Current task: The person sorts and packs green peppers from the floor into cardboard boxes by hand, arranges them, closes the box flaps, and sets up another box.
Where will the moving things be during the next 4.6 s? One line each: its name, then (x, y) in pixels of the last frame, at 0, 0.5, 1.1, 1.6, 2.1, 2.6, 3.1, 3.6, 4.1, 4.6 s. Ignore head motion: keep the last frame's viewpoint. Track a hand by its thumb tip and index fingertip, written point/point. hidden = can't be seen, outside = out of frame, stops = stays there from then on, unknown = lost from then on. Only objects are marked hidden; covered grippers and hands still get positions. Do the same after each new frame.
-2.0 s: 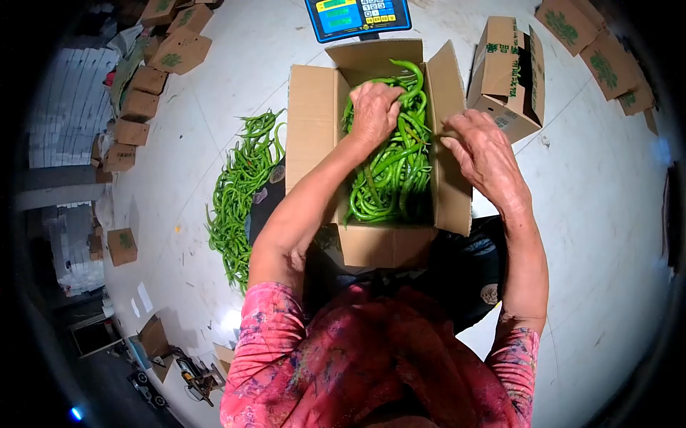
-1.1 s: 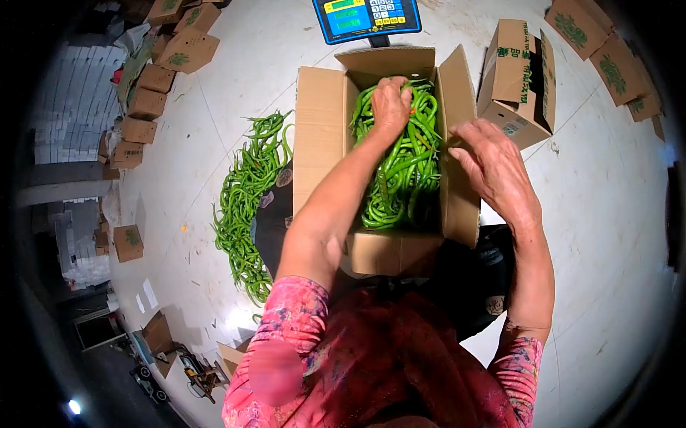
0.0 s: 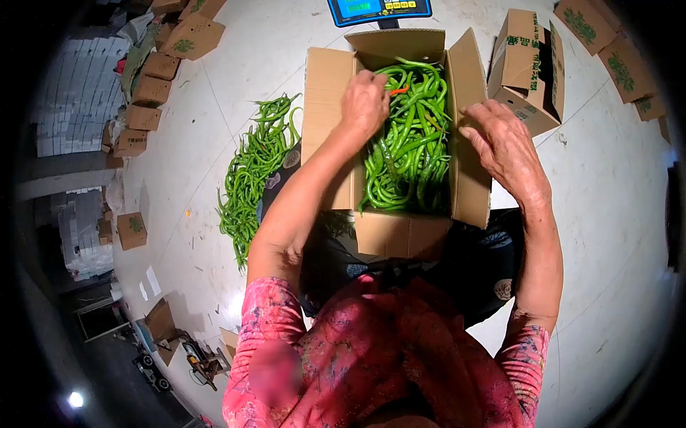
cardboard box full of green peppers: (403, 139) (403, 139) (403, 139) (403, 139) (403, 139) (403, 139) (405, 139) (399, 124) (390, 128) (411, 124)
long red-tipped pepper: (392, 96) (387, 100) (381, 105) stops
left hand: (385, 91)/(384, 84) (426, 93)/(423, 86) (367, 139)/(369, 135) (395, 148)/(390, 135) (320, 123)/(296, 101) (313, 133)/(297, 103) (330, 137)/(319, 111) (327, 138)/(315, 118) (313, 195)/(288, 169) (343, 178)/(316, 147)
right hand: (472, 130)/(472, 112) (473, 129)/(473, 111) (439, 151)/(441, 138) (437, 158)/(437, 145) (481, 119)/(484, 97) (477, 136)/(491, 103) (444, 248)/(479, 221) (410, 233)/(423, 203) (399, 215)/(387, 183) (410, 213)/(393, 182)

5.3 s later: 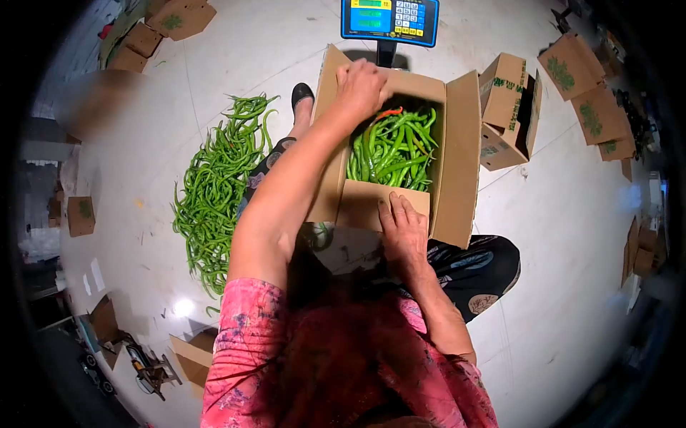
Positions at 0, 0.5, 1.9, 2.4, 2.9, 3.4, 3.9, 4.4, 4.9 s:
cardboard box full of green peppers: (393, 150) (393, 148) (404, 152) (395, 151) (394, 149) (393, 149) (393, 151) (478, 158) (580, 212)
long red-tipped pepper: (379, 118) (379, 118) (379, 118) (379, 118) (379, 118) (379, 118) (381, 115) (475, 116) (605, 174)
left hand: (385, 95)/(386, 71) (378, 110)/(377, 88) (374, 149)/(355, 127) (368, 182)/(354, 161) (369, 162)/(360, 149) (352, 163)/(364, 164) (373, 185)/(384, 187) (439, 167)/(445, 170) (531, 172)/(533, 175)
right hand: (389, 229)/(384, 202) (386, 232)/(386, 204) (448, 182)/(453, 174) (433, 187)/(443, 198) (431, 172)/(433, 186) (414, 160)/(433, 133) (417, 91)/(429, 84) (581, 120)/(584, 99) (651, 211)/(647, 210)

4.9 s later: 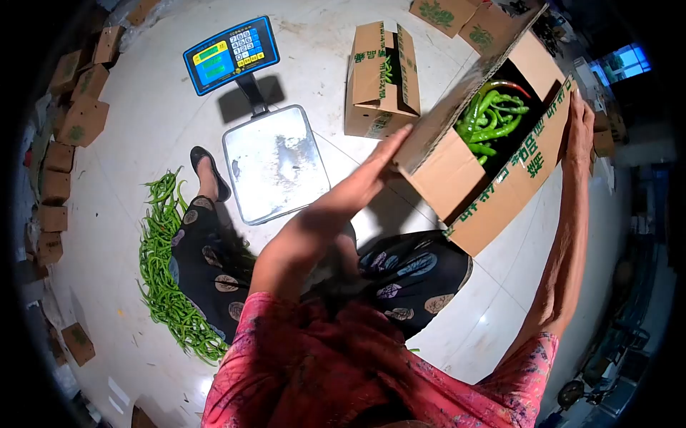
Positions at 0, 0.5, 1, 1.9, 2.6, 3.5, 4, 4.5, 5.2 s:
cardboard box full of green peppers: (490, 139) (451, 148) (437, 155) (415, 150) stops
open, mostly empty cardboard box: (220, 420) (220, 420) (220, 420) (220, 420) (247, 427) (176, 142) (238, 164) (231, 181) (261, 156)
long red-tipped pepper: (493, 87) (450, 120) hidden hidden hidden hidden hidden hidden hidden
left hand: (406, 130)/(419, 129) (409, 173)/(407, 155) (371, 240)/(370, 233) (215, 308)/(210, 300) (252, 412)/(255, 414) (170, 217)/(169, 201) (212, 206)/(217, 195) (165, 217)/(148, 199) (218, 338)/(220, 339)
right hand: (576, 96)/(573, 97) (496, 110)/(501, 114) (468, 142)/(478, 144) (294, 162)/(295, 142) (301, 198)/(295, 184) (306, 220)/(299, 201) (264, 221)/(265, 210) (289, 219)/(282, 193) (302, 195)/(292, 179)

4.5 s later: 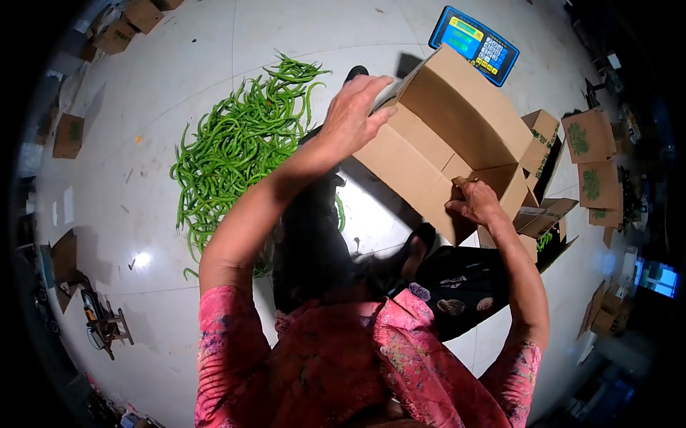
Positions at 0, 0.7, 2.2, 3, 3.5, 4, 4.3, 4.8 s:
handful of green peppers: hidden hidden (212, 209) (224, 201) (199, 229) (197, 214) (261, 180) (440, 145)
left hand: (391, 112)/(391, 80) (240, 243)/(239, 245) (210, 207)/(200, 200) (224, 207)/(219, 201) (191, 232)/(196, 216) (173, 220)/(188, 188) (214, 196)/(272, 147) (413, 133)/(448, 134)
right hand: (451, 208)/(458, 184) (464, 198)/(465, 180) (396, 233)/(392, 216) (376, 255)/(368, 236) (374, 248)/(366, 231) (377, 249)/(369, 232) (419, 194)/(417, 168) (521, 148)/(504, 121)

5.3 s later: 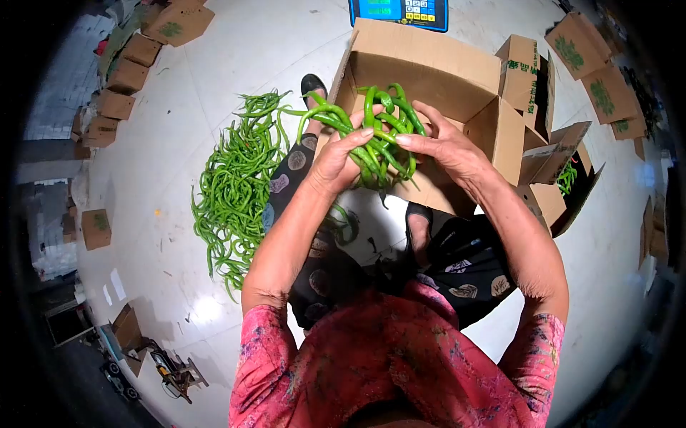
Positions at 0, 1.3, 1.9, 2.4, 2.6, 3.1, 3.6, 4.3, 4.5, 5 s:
handful of green peppers: (375, 134) (358, 133) (281, 196) (268, 236) (269, 234) (286, 223) (297, 232) (323, 216) (335, 201) (296, 217)
left hand: (371, 128)/(381, 107) (335, 128)/(347, 112) (266, 208)/(276, 196) (247, 237)/(257, 234) (244, 233)/(256, 223) (253, 220)/(264, 204) (282, 218)/(296, 210) (278, 216)/(286, 195) (291, 225)/(303, 202) (328, 234)/(338, 215)
right hand: (400, 135)/(411, 107) (401, 166)/(417, 131) (444, 97)/(448, 76) (316, 229)/(274, 206) (304, 239)/(285, 214) (324, 246)/(312, 225) (311, 262)/(315, 209) (395, 201)/(385, 179) (425, 154)/(421, 129) (324, 228)/(342, 177)

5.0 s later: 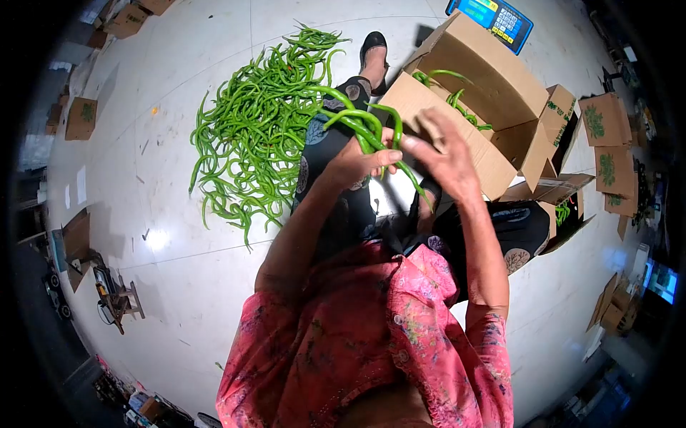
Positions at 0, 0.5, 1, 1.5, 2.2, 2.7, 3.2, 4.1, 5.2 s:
handful of green peppers: (367, 131) (399, 131) (408, 154) (427, 171) (444, 169) (482, 134) (476, 122) (468, 104) (468, 104)
left hand: (398, 156)/(406, 145) (405, 168)/(405, 161) (394, 176)/(398, 162) (369, 177)/(379, 161) (395, 261)/(395, 239) unknown
right hand: (405, 145)/(427, 114) (402, 137)/(399, 131) (412, 162)/(411, 141) (438, 149)/(428, 147) (453, 152)/(447, 129) (504, 118)/(498, 93) unknown

